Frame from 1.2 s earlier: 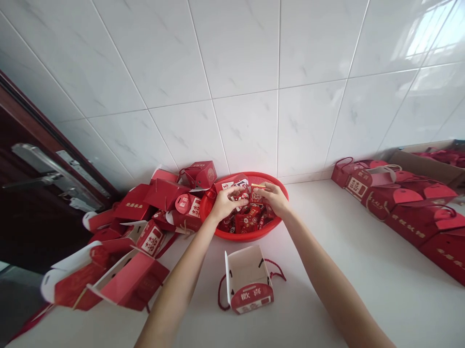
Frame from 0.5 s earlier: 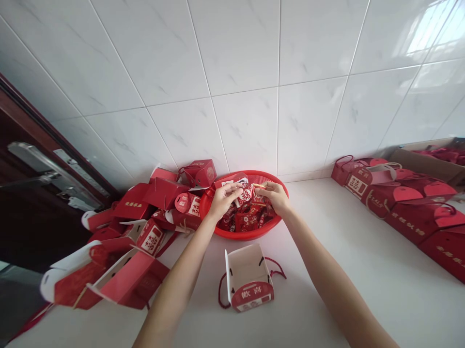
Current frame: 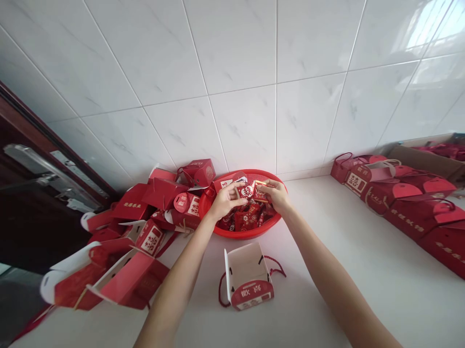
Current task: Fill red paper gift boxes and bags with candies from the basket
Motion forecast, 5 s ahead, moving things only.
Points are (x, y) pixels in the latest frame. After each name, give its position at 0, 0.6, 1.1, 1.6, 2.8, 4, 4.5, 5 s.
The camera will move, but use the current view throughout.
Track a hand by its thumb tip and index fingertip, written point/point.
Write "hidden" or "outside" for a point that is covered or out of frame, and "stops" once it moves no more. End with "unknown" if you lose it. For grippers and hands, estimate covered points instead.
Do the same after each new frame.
left hand: (247, 201)/(245, 185) (235, 197)/(241, 192) (245, 208)/(247, 204) (253, 212)/(250, 214) (240, 192)/(238, 192) (247, 215)/(249, 209) (244, 218)/(251, 202) (243, 204)/(254, 199)

